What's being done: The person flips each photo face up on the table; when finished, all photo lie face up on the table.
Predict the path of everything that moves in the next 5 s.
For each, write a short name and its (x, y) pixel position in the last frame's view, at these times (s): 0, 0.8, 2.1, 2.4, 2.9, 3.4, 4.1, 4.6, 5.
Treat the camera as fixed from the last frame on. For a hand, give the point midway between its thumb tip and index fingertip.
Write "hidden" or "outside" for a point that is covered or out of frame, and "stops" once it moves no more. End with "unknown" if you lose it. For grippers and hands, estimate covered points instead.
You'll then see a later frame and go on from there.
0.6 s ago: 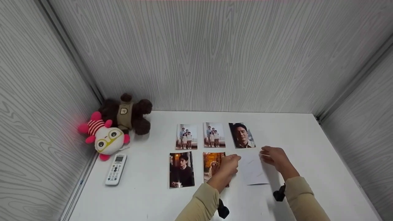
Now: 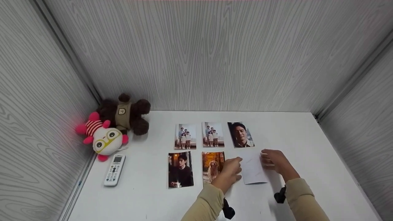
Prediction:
portrait photo of a man: (252, 168) (252, 165) (245, 149) (241, 143) (238, 144) (235, 142) (238, 152) (237, 145) (234, 140)
left hand: (238, 156) (241, 155) (230, 147) (228, 142) (224, 144) (225, 143) (226, 142) (223, 140) (222, 141)
right hand: (260, 149) (255, 146) (251, 140) (247, 138) (245, 140) (242, 139) (246, 137) (249, 135) (247, 138)

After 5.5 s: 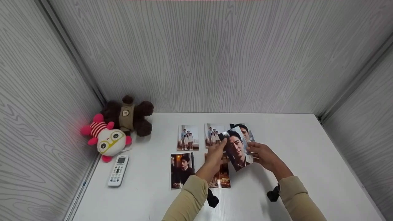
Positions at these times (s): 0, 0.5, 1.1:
portrait photo of a man: (237, 149) (243, 154) (250, 166)
left hand: (225, 139) (231, 144) (235, 152)
right hand: (242, 143) (245, 146) (253, 154)

